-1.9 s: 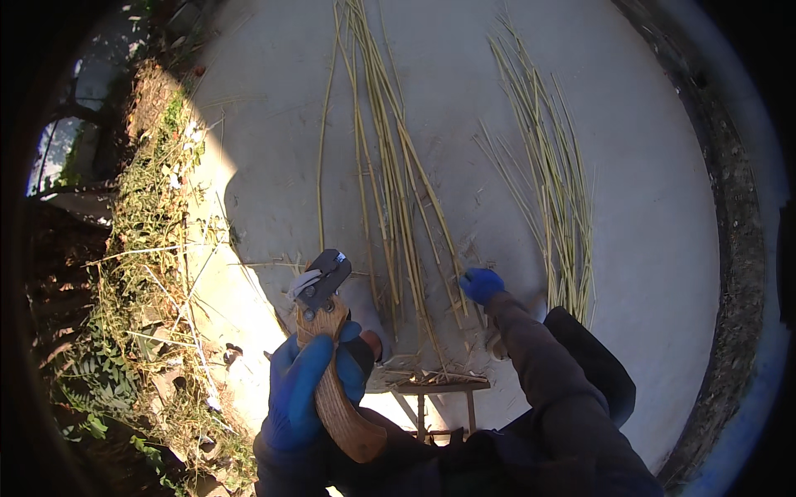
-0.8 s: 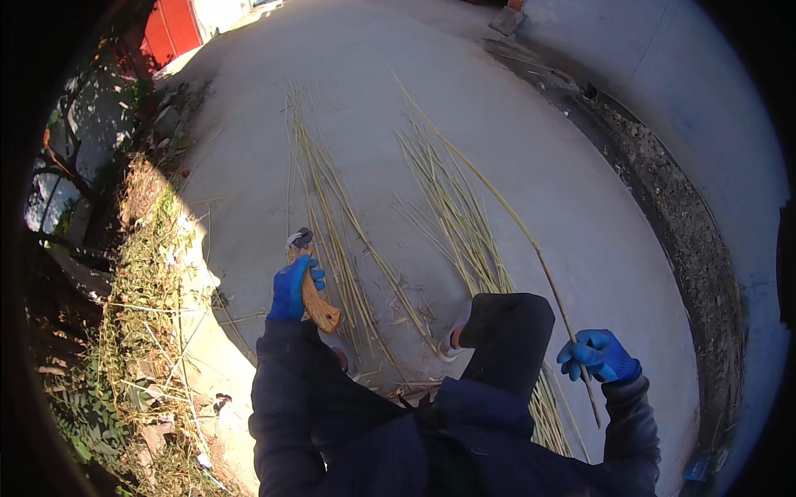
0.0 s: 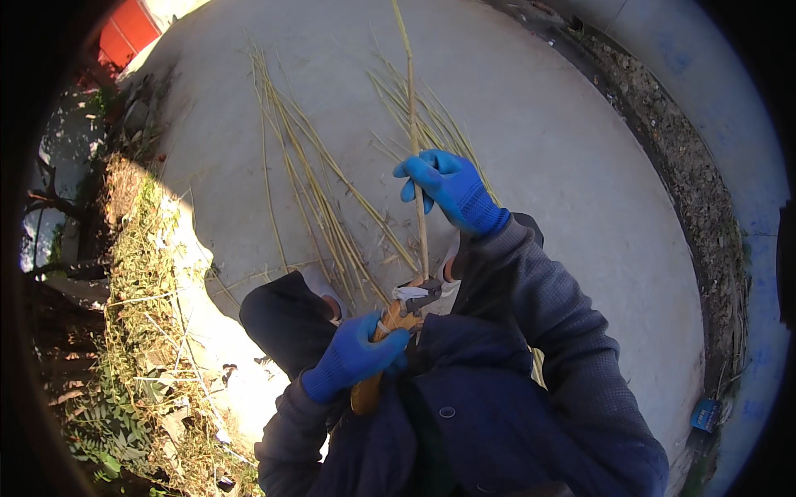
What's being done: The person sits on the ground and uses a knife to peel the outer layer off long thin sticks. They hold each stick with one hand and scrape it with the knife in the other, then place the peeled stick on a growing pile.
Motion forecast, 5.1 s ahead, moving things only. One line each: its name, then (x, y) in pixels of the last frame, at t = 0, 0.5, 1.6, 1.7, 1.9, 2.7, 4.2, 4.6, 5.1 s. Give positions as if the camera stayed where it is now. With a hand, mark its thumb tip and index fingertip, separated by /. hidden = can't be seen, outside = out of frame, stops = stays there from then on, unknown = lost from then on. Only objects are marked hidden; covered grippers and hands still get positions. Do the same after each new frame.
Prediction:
wooden-handled peeling knife: (387, 335) (387, 351) (406, 361) (406, 360) (404, 359) (392, 293) (276, 201) (381, 239) (263, 217)
long thin stick: (414, 130) (437, 161) (474, 179) (474, 180) (466, 187) (396, 175) (365, 225) (410, 221) (390, 264)
left hand: (404, 336)/(399, 343) (405, 352)/(393, 351) (419, 369)/(404, 362) (419, 368)/(403, 362) (417, 365)/(401, 362) (401, 277)/(404, 278) (270, 176)/(275, 172) (382, 213)/(388, 210) (260, 196)/(265, 192)
right hand: (411, 163)/(403, 178) (425, 218)/(412, 225) (474, 142)/(450, 151) (475, 142)/(450, 151) (471, 163)/(447, 171) (428, 269)/(422, 257) (511, 350)/(506, 339) (441, 256)/(438, 262) (532, 361)/(530, 349)

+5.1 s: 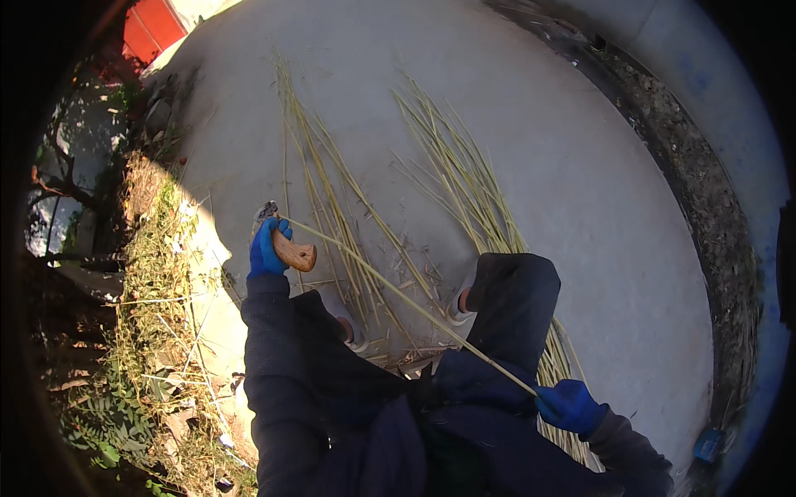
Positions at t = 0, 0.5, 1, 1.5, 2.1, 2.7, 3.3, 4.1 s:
wooden-handled peeling knife: (280, 240) (256, 231) (218, 244) (280, 243) (294, 246) (303, 249) (294, 248) (290, 256)
long thin stick: (404, 298) (430, 311) (579, 276) (555, 340) hidden hidden hidden hidden
long thin stick: (364, 205) (364, 205) (364, 205) (364, 205) (364, 205) (364, 205) (355, 189) (352, 192)
left hand: (277, 219)/(283, 214) (247, 213)/(253, 207) (208, 227)/(216, 220) (280, 225)/(288, 219) (296, 226)/(301, 224) (300, 222)/(309, 222) (294, 248)/(304, 250) (287, 236)/(294, 241)
right hand: (537, 401)/(536, 390) (598, 404)/(598, 396) (617, 377)/(618, 366) (557, 361)/(556, 361) (551, 386)/(550, 384) (505, 213)/(513, 210) (418, 284)/(426, 279) (396, 248)/(388, 255)

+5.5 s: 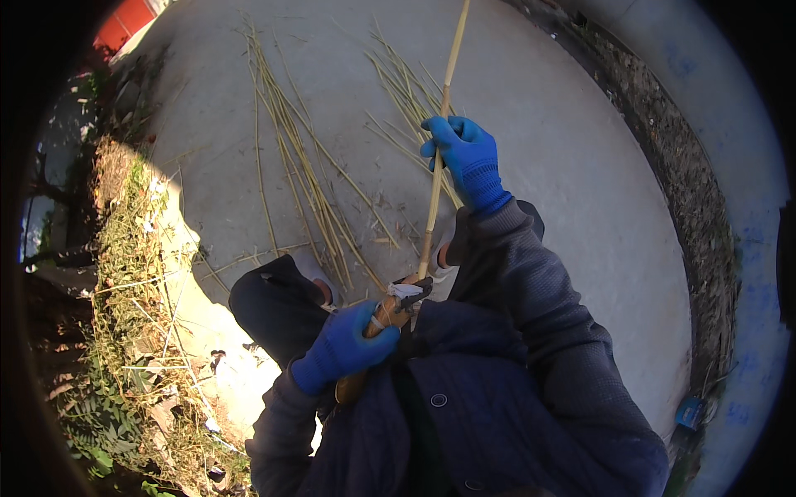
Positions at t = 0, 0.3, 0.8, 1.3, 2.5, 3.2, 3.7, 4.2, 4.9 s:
wooden-handled peeling knife: (378, 331) (380, 341) (380, 339) (378, 258) (318, 217) (394, 257) (239, 205) (355, 243) (230, 217)
long thin stick: (443, 124) (445, 148) (436, 166) (375, 133) (362, 204) (389, 179) (382, 232) (406, 235) (519, 209)
left hand: (395, 335)/(377, 327) (396, 344)/(385, 331) (396, 339)/(394, 329) (388, 246)/(392, 241) (307, 191)/(318, 190) (388, 224)/(393, 228) (232, 181)/(242, 178) (352, 210)/(360, 216) (220, 195)/(229, 191)
right hand: (434, 122)/(426, 129) (431, 168)/(426, 173) (429, 180)/(415, 190) (420, 249)/(416, 233) (450, 287)/(451, 281) (423, 242)/(425, 241) (528, 331)/(516, 315) (464, 301)/(457, 289) (558, 291)/(557, 275)

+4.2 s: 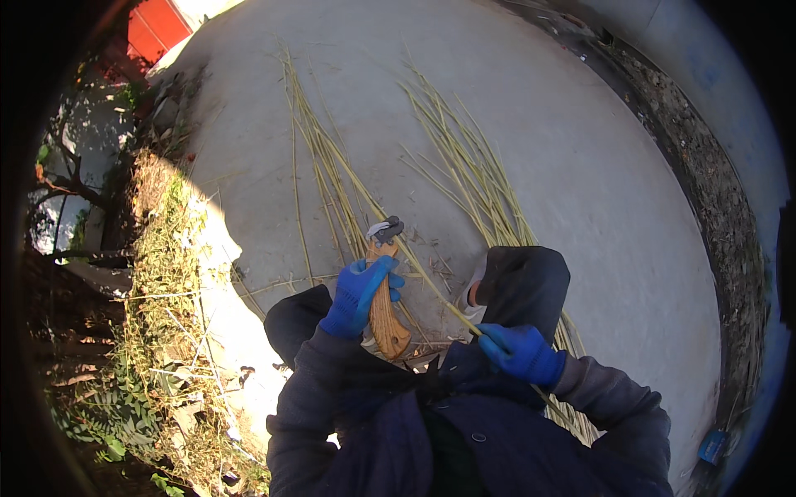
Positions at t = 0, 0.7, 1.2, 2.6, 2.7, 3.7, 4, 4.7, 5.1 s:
wooden-handled peeling knife: (382, 287) (265, 251) (318, 250) (314, 261) (320, 266) (321, 267) (372, 345) (379, 359) (390, 377)
long thin stick: (429, 283) (532, 267) (575, 354) hidden hidden hidden hidden hidden hidden
long thin stick: (363, 187) (363, 187) (363, 187) (363, 187) (331, 141) (315, 145) (372, 154) (389, 184) (421, 183)
left hand: (380, 256)/(388, 261) (255, 230)/(265, 225) (322, 234)/(328, 231) (310, 247)/(330, 252) (319, 257)/(334, 261) (321, 244)/(335, 245) (383, 337)/(384, 336) (393, 361)/(393, 355) (405, 379)/(395, 368)
right hand: (483, 346)/(478, 334) (578, 338)/(577, 322) (566, 352)/(566, 355) (421, 267)/(431, 262) (422, 272)/(430, 267) (400, 228)/(395, 235) (389, 212)/(382, 216) (396, 263)/(384, 261) (419, 171)/(392, 181)

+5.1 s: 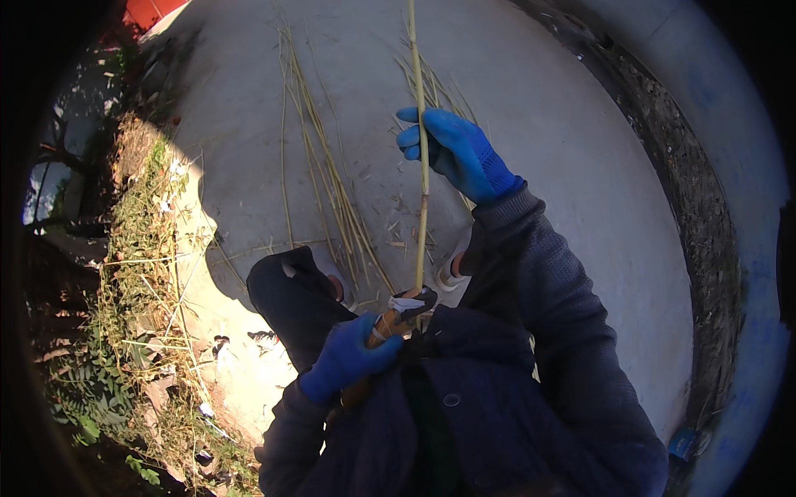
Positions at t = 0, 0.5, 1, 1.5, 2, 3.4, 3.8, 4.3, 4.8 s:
wooden-handled peeling knife: (382, 335) (364, 256) (363, 232) (382, 198) (310, 178) (359, 203) (206, 180) (247, 188) (332, 206)
long thin stick: (423, 143) (373, 130) (369, 185) (416, 181) (399, 202) (413, 219) (444, 256) (581, 246) (558, 313)
left hand: (398, 338)/(386, 327) (379, 245)/(379, 241) (359, 204)/(365, 205) (383, 168)/(390, 170) (311, 150)/(319, 151) (358, 174)/(364, 177) (193, 161)/(200, 157) (243, 161)/(251, 159) (340, 184)/(343, 186)
right hand: (433, 121)/(403, 131) (418, 218)/(402, 201) (428, 285)/(424, 273) (511, 293)/(500, 285) (535, 357)/(528, 345) (469, 285)/(464, 280) (604, 359)/(601, 351) (604, 345)/(604, 344) (551, 358)/(551, 361)

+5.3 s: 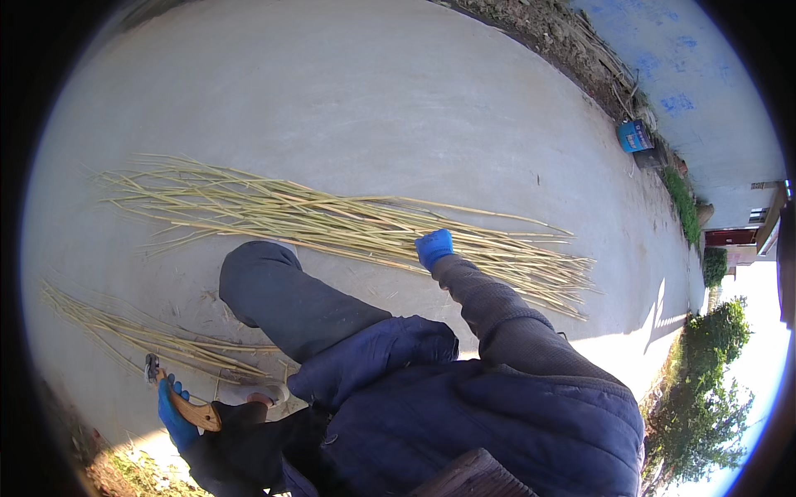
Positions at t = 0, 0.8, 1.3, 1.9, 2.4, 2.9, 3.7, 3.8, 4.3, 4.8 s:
wooden-handled peeling knife: (177, 398) (185, 409) (181, 462) (190, 463) (178, 451) (274, 486) (309, 483) (314, 483) (316, 471) (275, 460)
long thin stick: hidden (109, 371) (109, 371) (136, 344) (93, 386) (150, 388) (161, 408) (163, 415) (177, 447) (173, 472)
left hand: (161, 385)/(163, 372) (180, 400)/(182, 392) (178, 460)/(178, 449) (189, 463)/(189, 453) (161, 443)/(164, 433) (261, 477)/(271, 467) (302, 476)/(305, 464) (305, 474)/(307, 462) (310, 462)/(311, 454) (260, 450)/(267, 439)
right hand: (423, 248)/(422, 249) (150, 364)/(144, 352) (215, 332)/(221, 328) (257, 332)/(261, 324) (148, 339)/(156, 342) (128, 366)/(139, 365) (150, 385)/(160, 382) (158, 387)/(171, 387) (199, 395)/(215, 398) (210, 398)/(214, 392)

